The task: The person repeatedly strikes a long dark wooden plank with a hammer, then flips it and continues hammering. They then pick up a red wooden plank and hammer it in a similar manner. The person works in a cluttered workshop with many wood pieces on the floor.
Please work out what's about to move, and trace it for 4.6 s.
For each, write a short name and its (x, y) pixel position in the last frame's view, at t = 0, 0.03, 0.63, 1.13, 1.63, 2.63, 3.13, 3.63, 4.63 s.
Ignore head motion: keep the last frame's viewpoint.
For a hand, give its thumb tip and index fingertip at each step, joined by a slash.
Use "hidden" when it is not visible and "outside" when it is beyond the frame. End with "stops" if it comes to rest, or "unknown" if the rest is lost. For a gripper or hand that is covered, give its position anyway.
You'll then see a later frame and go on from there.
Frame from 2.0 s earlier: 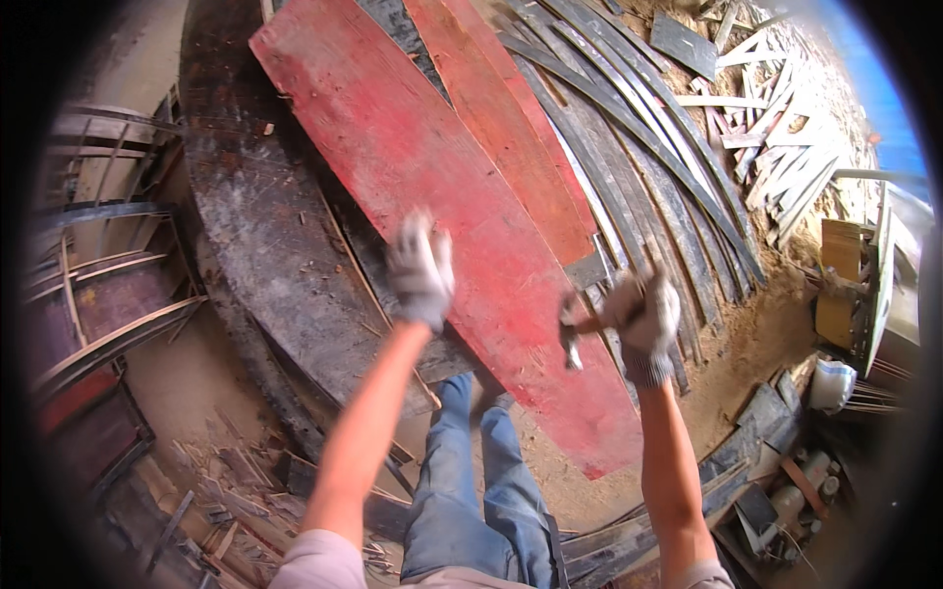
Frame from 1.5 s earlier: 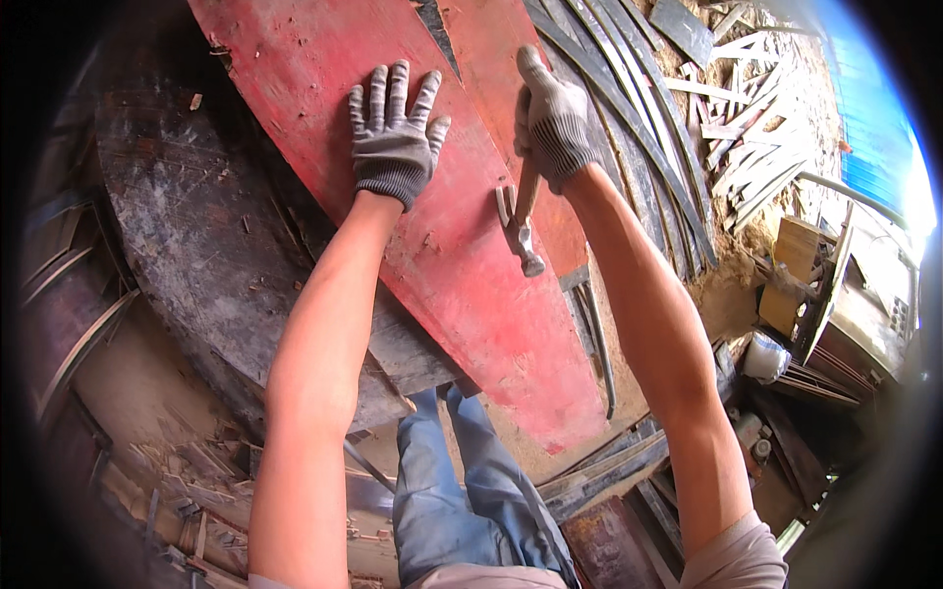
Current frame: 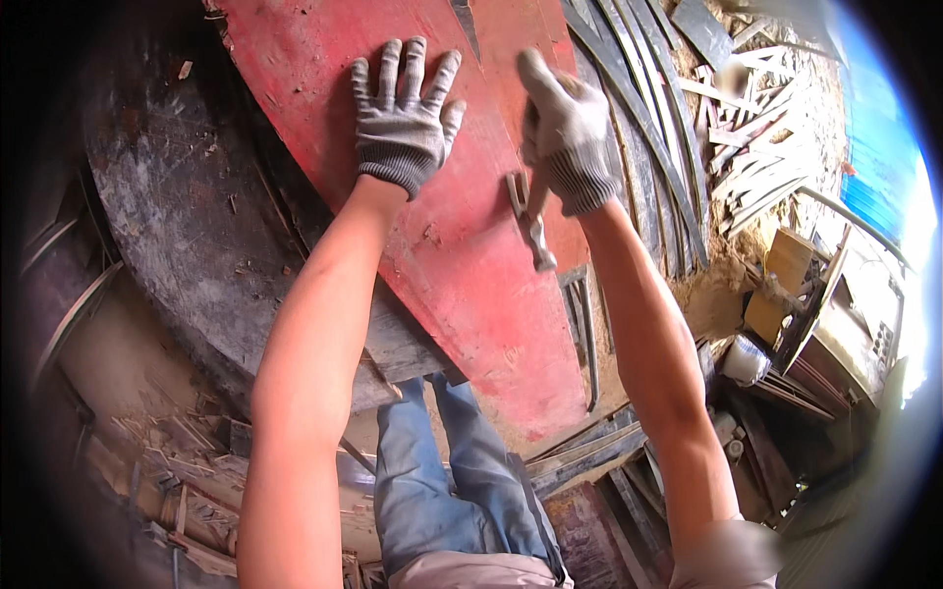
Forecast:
long red wooden plank: (442, 206) (443, 205) (383, 112) (432, 182) (419, 215) (450, 252) (450, 231) (435, 221) (418, 192)
claw hammer with wooden handle: (536, 203) (532, 191) (593, 348) (613, 415) (600, 477) (582, 275) (519, 140) (547, 221) outside
left hand: (460, 101)/(456, 54) (459, 102)/(455, 55) (476, 98)/(444, 44) (464, 86)/(422, 36) (320, 138)/(302, 155) (401, 79)/(367, 26) (403, 83)/(377, 33) (375, 77)/(371, 48) (367, 90)/(370, 63)
right hand: (521, 53)/(534, 113) (512, 51)/(531, 113) (502, 134)/(517, 179) (619, 372)/(619, 398) (613, 441)/(610, 463) (675, 153)/(636, 226) (516, 6)/(511, 73) (670, 104)/(650, 184) unknown

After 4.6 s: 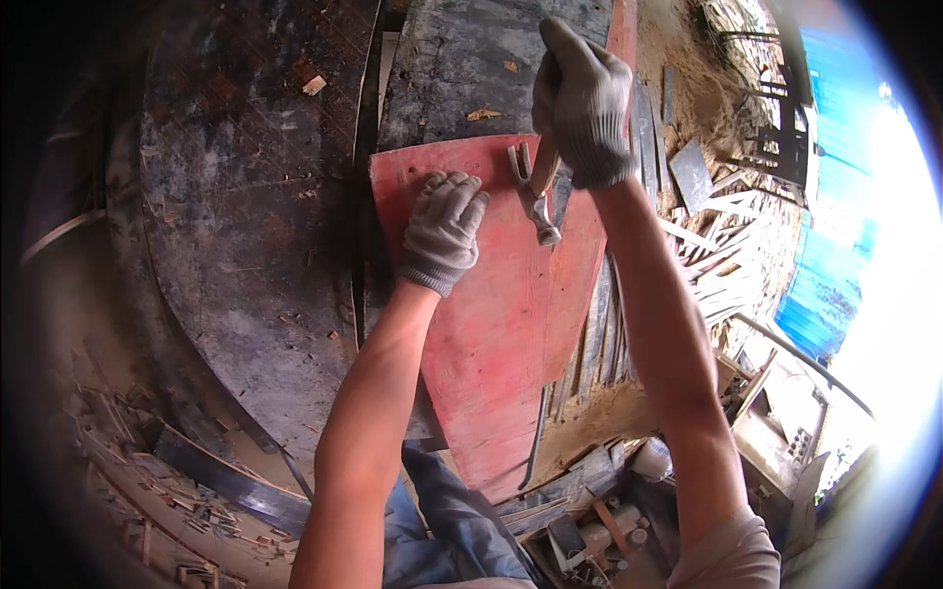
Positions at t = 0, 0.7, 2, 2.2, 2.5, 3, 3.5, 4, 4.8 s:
long red wooden plank: (486, 317) (480, 345) (478, 340) (482, 342) (476, 343) (508, 371) (500, 450) (460, 549) outside
claw hammer with wooden handle: (542, 174) (496, 411) (474, 416) (511, 466) (529, 500) (539, 564) outside outside outside
left hand: (470, 213)/(484, 195) (466, 198)/(488, 182) (454, 166)/(471, 139) (420, 136)/(389, 107) (394, 131)/(393, 137) (538, 184)/(493, 142) unknown
right hand: (547, 13)/(540, 63) (535, 336)/(528, 382) (541, 345)/(524, 395) (543, 407)/(536, 447) (580, 461)/(565, 489) (556, 539)/(543, 555) outside outside outside

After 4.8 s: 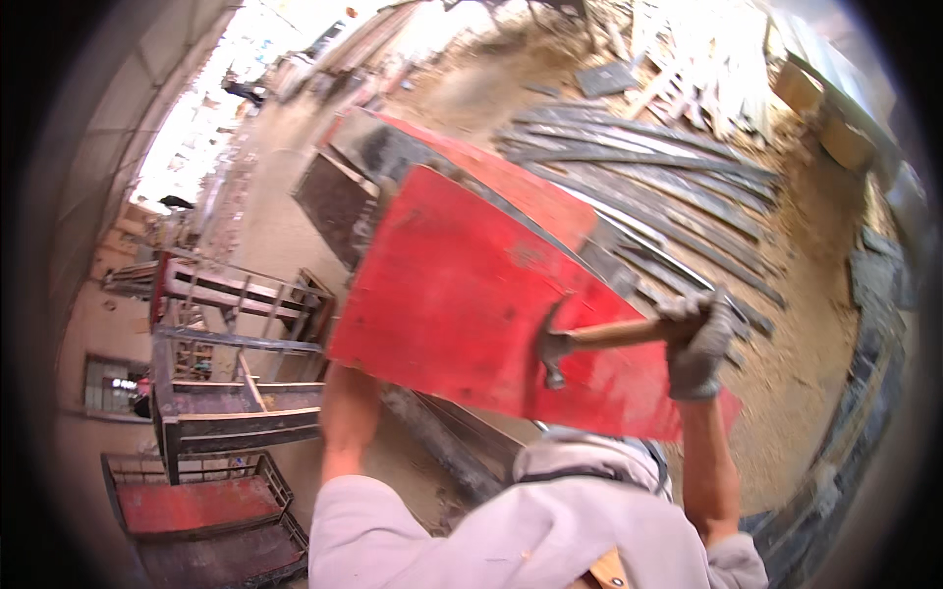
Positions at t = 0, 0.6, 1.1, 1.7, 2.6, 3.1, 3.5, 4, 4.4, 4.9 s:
long red wooden plank: (494, 317) (526, 322) (513, 327) (502, 333) (505, 329) (521, 340) (507, 336) (543, 353) (605, 353) (602, 356)
claw hammer with wooden handle: (601, 337) (618, 370) (540, 204) (465, 177) (552, 218) (516, 228) (591, 242) (554, 250) (570, 214) (574, 208)
left hand: (325, 277)/(355, 255) (357, 203)/(412, 185) (355, 149)/(417, 127) (367, 152)/(439, 135) (388, 142)/(443, 137) (407, 158)/(455, 152) (421, 180)/(462, 173) (458, 231)/(470, 222) (443, 246)/(446, 240) (431, 264)/(434, 257)
right hand: (731, 285)/(706, 312) (621, 408)/(630, 396) (552, 261)/(576, 237) (494, 203)/(507, 176) (537, 268)/(541, 221) (538, 267)/(526, 228) (549, 274)/(536, 267) (544, 287)/(542, 275) (552, 260)/(564, 242) (559, 247)/(560, 246)

